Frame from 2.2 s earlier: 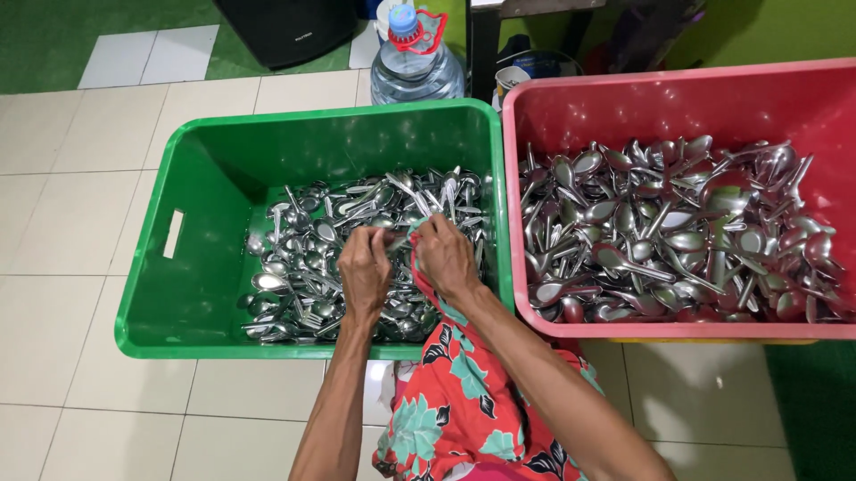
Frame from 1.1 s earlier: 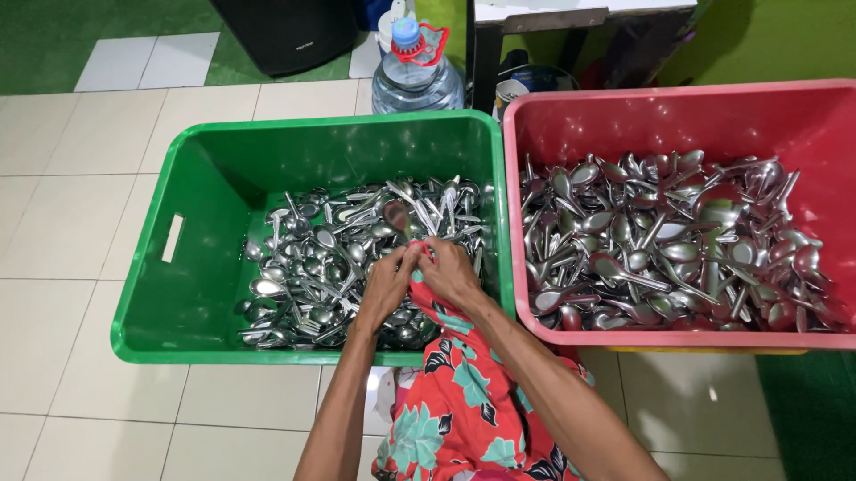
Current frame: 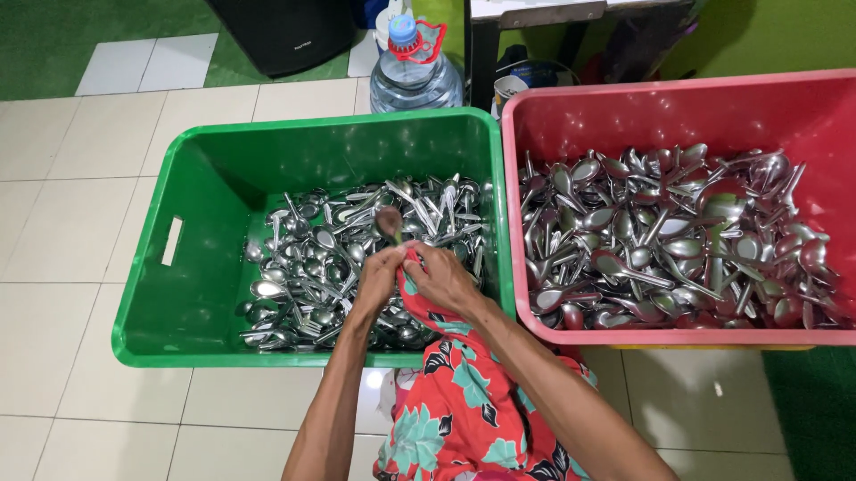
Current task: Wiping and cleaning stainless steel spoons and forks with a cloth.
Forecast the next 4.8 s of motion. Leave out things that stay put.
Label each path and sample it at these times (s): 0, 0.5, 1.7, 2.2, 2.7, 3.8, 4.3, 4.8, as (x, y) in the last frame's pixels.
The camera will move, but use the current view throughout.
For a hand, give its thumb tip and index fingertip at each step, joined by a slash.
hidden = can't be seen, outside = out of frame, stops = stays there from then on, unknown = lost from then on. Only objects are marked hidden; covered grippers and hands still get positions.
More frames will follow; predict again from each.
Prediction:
steel soup spoon: (392, 228) (369, 225) (426, 237) (425, 248) (408, 232) (419, 249) (414, 251) (409, 253)
left hand: (406, 249)/(412, 270) (380, 247)/(398, 248) (406, 257)/(414, 284) (409, 264)/(415, 290) (392, 255)/(404, 281) (413, 262)/(415, 274) (416, 269)/(419, 266) (406, 234)/(419, 236)
right hand: (408, 266)/(406, 256) (431, 250)/(427, 242) (419, 259)/(417, 257) (433, 233)/(438, 228) (417, 253)/(422, 247) (427, 236)/(417, 238) (420, 242)/(427, 252) (403, 264)/(405, 266)

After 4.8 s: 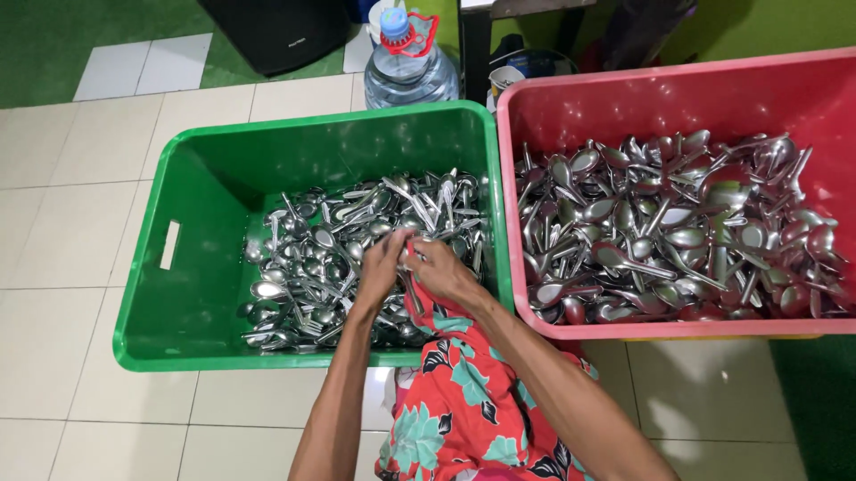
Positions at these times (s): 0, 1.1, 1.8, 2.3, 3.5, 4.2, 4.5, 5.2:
red floral cloth: (471, 390) (468, 396) (466, 394) (467, 394) (467, 399) (466, 404) (467, 408) (463, 382)
steel soup spoon: (407, 251) (411, 246) (391, 244) (375, 234) (376, 241) (655, 258) stops
left hand: (402, 232)/(416, 233) (412, 228)/(418, 233) (387, 229)/(384, 239) (337, 221)/(359, 228) (361, 232)/(377, 230) (356, 258)/(356, 252) (356, 242)/(357, 238) (370, 216)/(364, 217)
right hand: (401, 262)/(403, 264) (404, 279)/(417, 286) (400, 250)/(408, 238) (408, 273)/(420, 281) (418, 289)/(416, 282) (415, 282)/(416, 279) (416, 284)/(416, 282) (414, 293)/(411, 286)

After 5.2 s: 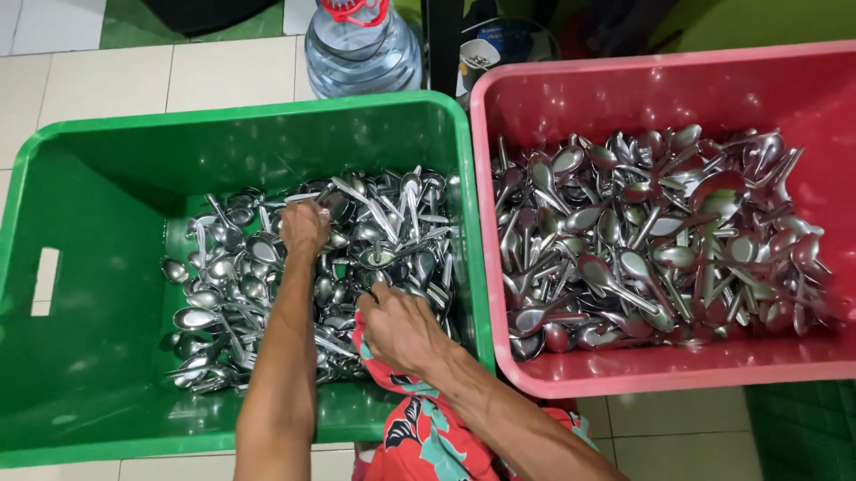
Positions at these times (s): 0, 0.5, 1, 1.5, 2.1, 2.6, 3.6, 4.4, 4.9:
red floral cloth: (435, 425) (443, 443) (445, 430) (445, 433) (443, 427) (444, 422) (446, 447) (445, 426) (448, 438)
long-handled steel spoon: hidden hidden hidden (338, 251) (358, 271) (360, 276) (363, 254) (340, 264) (356, 288)
left hand: (324, 216)/(317, 216) (295, 260)/(297, 251) (313, 283)/(320, 286) (331, 295)/(333, 292) (343, 298)/(352, 310) (344, 298)/(354, 313) (334, 303)/(347, 317) (327, 309)/(338, 307) (343, 311)/(356, 315)
right hand: (375, 323)/(372, 313) (374, 316)/(371, 307) (382, 299)/(383, 291) (395, 223)/(393, 209) (381, 243)/(384, 233) (377, 254)/(371, 242) (353, 297)/(350, 290) (407, 228)/(406, 221) (370, 267)/(365, 265)

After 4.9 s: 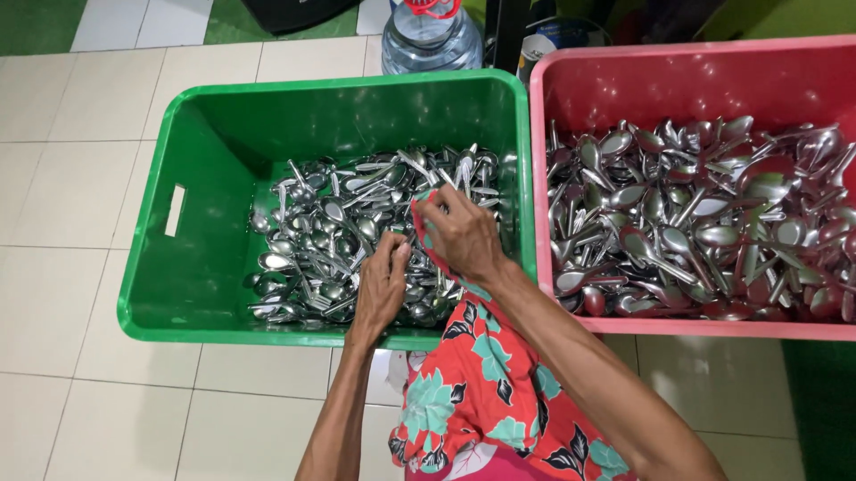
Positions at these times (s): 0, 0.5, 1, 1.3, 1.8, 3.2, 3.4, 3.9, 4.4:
long-handled steel spoon: (413, 230) (418, 235) (386, 231) (388, 243) (424, 175) (412, 235) (416, 232) (393, 243) (365, 243)
left hand: (403, 246)/(412, 252) (406, 250)/(411, 257) (350, 237)/(364, 256) (343, 229)/(357, 248) (450, 284)/(446, 287) (395, 233)/(413, 255) (392, 236)/(409, 258) (401, 250)/(404, 247) (372, 234)/(375, 232)
right hand: (426, 215)/(422, 212) (444, 198)/(437, 188) (455, 197)/(450, 189) (412, 237)/(408, 234) (433, 190)/(438, 192) (433, 204)/(428, 203) (449, 192)/(443, 187) (403, 239)/(400, 238) (445, 199)/(453, 205)

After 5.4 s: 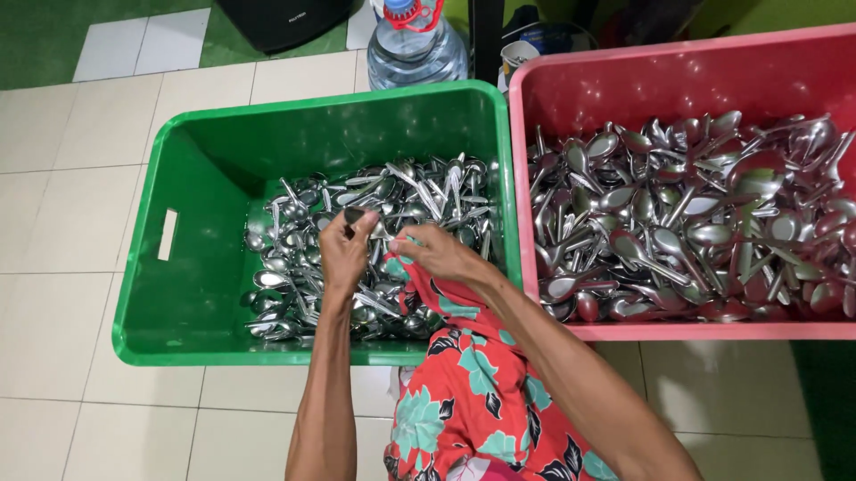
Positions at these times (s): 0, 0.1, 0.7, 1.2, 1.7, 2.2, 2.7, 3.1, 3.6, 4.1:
long-handled steel spoon: (358, 220) (350, 218) (364, 206) (381, 213) (417, 247) (403, 248) (421, 211) (422, 196) (361, 232) (366, 220)
left hand: (368, 214)/(372, 216) (364, 215)/(365, 223) (380, 224)/(400, 223) (371, 239)/(392, 246) (399, 257)/(422, 270) (408, 267)/(419, 269) (420, 242)/(418, 235) (384, 218)/(377, 210) (332, 207)/(347, 216) (356, 215)/(371, 221)
right hand: (394, 249)/(398, 258) (396, 250)/(399, 263) (406, 228)/(412, 254) (444, 216)/(433, 167) (440, 216)/(431, 193) (405, 217)/(400, 209) (426, 210)/(416, 228) (409, 219)/(426, 257) (393, 272)/(414, 287) (399, 259)/(394, 221)

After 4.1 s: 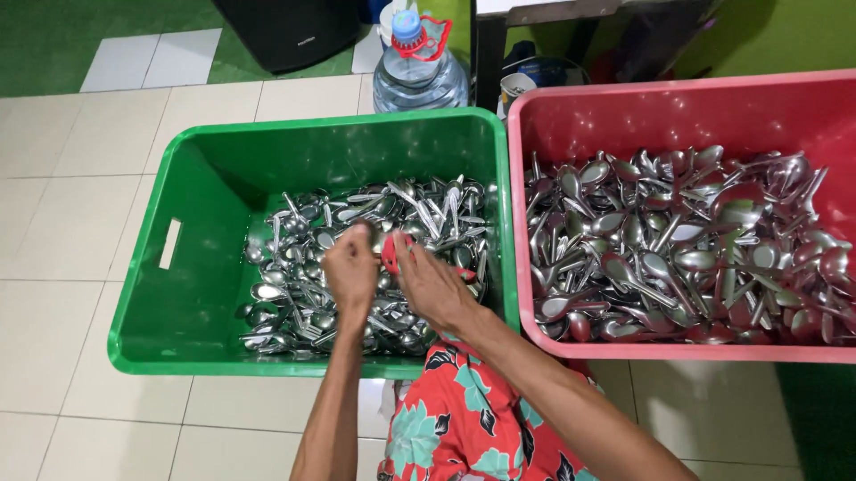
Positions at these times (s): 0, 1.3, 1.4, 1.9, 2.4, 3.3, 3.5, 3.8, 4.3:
red floral cloth: (471, 401) (461, 413) (458, 415) (467, 406) (469, 404) (471, 403) (467, 402) stops
left hand: (360, 231)/(374, 237) (489, 248)/(518, 226) (475, 248)/(499, 225) (411, 238)/(425, 216) (367, 226)/(371, 221) (392, 277)/(376, 275) (376, 275)/(362, 274) stops
right hand: (399, 275)/(396, 238) (412, 301)/(425, 300) (409, 304)/(423, 305) (418, 287)/(430, 285) (427, 264)/(438, 259) (430, 264)/(442, 256) (430, 263)/(447, 245) (430, 266)/(441, 255) (423, 258)/(439, 251)

